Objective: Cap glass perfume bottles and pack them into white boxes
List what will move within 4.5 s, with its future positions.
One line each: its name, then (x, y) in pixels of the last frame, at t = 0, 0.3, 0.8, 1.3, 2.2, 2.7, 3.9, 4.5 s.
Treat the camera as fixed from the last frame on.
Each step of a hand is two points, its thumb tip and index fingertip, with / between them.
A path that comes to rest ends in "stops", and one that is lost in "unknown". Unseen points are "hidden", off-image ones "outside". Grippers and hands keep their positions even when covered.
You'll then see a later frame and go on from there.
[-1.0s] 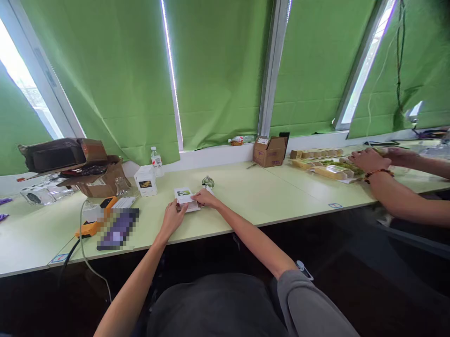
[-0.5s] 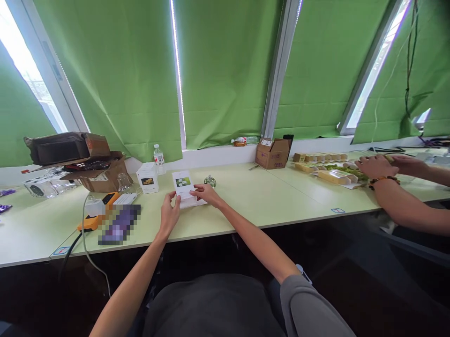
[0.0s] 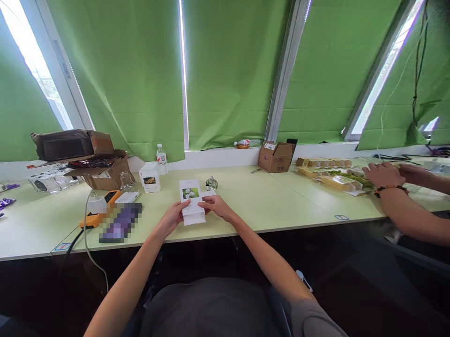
left hand: (190, 201)/(195, 202) (192, 202)/(196, 204) (191, 201)/(196, 206) (191, 201)/(196, 206) (187, 200)/(191, 199) (184, 198)/(189, 198) (190, 200)/(190, 192) (195, 205)/(192, 192)
right hand: (200, 204)/(196, 204) (200, 204)/(198, 209) (201, 205)/(199, 212) (200, 208)/(195, 210) (205, 199)/(198, 204) (201, 212)/(200, 191) stops

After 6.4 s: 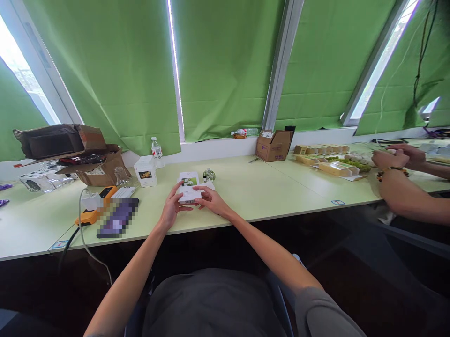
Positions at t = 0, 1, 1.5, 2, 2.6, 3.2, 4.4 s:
left hand: (184, 193)/(183, 181) (190, 195)/(187, 184) (188, 194)/(187, 185) (188, 195)/(187, 185) (188, 198)/(187, 184) (189, 200)/(188, 184) (190, 202)/(187, 183)

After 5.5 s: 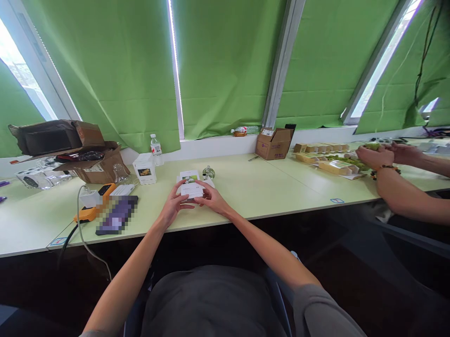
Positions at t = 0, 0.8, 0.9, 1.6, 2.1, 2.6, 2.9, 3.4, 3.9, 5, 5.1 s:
right hand: (196, 200)/(196, 181) (198, 195)/(197, 180) (198, 195)/(197, 179) (201, 190)/(198, 177) (199, 194)/(199, 177) stops

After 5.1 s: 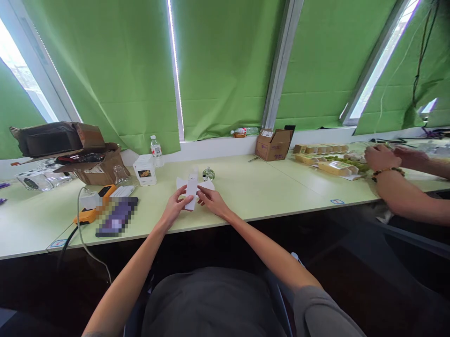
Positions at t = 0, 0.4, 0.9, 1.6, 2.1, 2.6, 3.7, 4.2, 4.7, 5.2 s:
white perfume box with green picture: (191, 191) (192, 187) (192, 187) (159, 187) (161, 194) (157, 194) stops
plain white cardboard insert: (204, 185) (204, 185) (204, 185) (204, 185) (194, 188) (196, 189) (184, 187) (190, 182) (186, 180) (187, 185)
left hand: (192, 196)/(191, 186) (196, 202)/(186, 187) (189, 195)/(187, 190) (156, 189)/(151, 190) (158, 190)/(152, 187) (182, 195)/(176, 187) (179, 194)/(174, 179) (185, 194)/(166, 178) (180, 192)/(176, 185) (179, 191)/(177, 185)
right hand: (198, 194)/(196, 187) (196, 197)/(194, 195) (202, 191)/(200, 182) (198, 200)/(194, 200) (198, 201)/(196, 192) (199, 204)/(197, 202) (204, 194)/(204, 183) (204, 191)/(203, 190) (206, 198)/(199, 190) (206, 198)/(197, 190)

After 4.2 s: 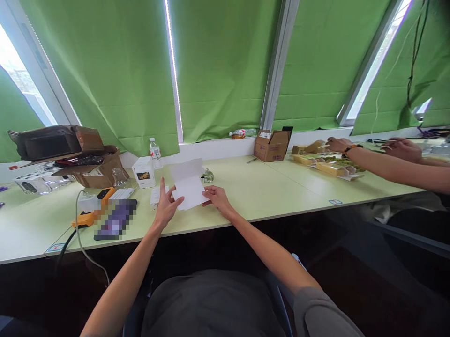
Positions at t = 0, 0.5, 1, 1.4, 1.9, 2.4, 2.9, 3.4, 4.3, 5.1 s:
plain white cardboard insert: (188, 183) (185, 182) (186, 187) (187, 185) (188, 184) (188, 183) (189, 185) (194, 195) (198, 199) (193, 190)
left hand: (184, 196)/(165, 180) (179, 194)/(175, 187) (178, 193)/(176, 187) (174, 191)/(173, 191) (179, 193)/(176, 193) (176, 192)/(174, 189) (178, 193)/(177, 186) (182, 195)/(182, 189) (180, 191)/(188, 190) (178, 191)/(181, 190)
right hand: (203, 193)/(202, 192) (205, 200)/(197, 192) (205, 200)/(195, 192) (198, 206)/(192, 194) (196, 206)/(191, 195) (194, 204)/(190, 196) (194, 203)/(192, 193) (205, 192)/(202, 185) (207, 197)/(201, 190) (211, 181)/(202, 188)

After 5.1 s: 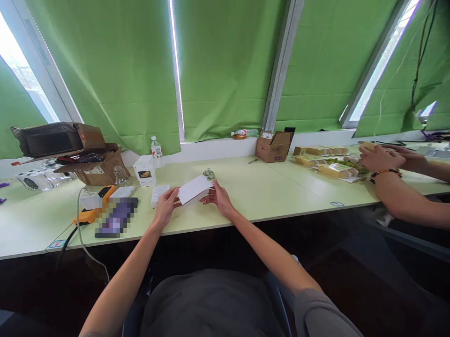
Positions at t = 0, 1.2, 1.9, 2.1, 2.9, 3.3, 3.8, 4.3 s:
left hand: (180, 190)/(183, 189) (187, 195)/(186, 190) (188, 196)/(192, 194) (188, 197)/(191, 194) (190, 198)/(195, 197) (189, 196)/(194, 197) (190, 198)/(192, 197) (186, 194)/(186, 192)
right hand: (213, 180)/(204, 188) (206, 187)/(203, 188) (203, 189)/(201, 190) stops

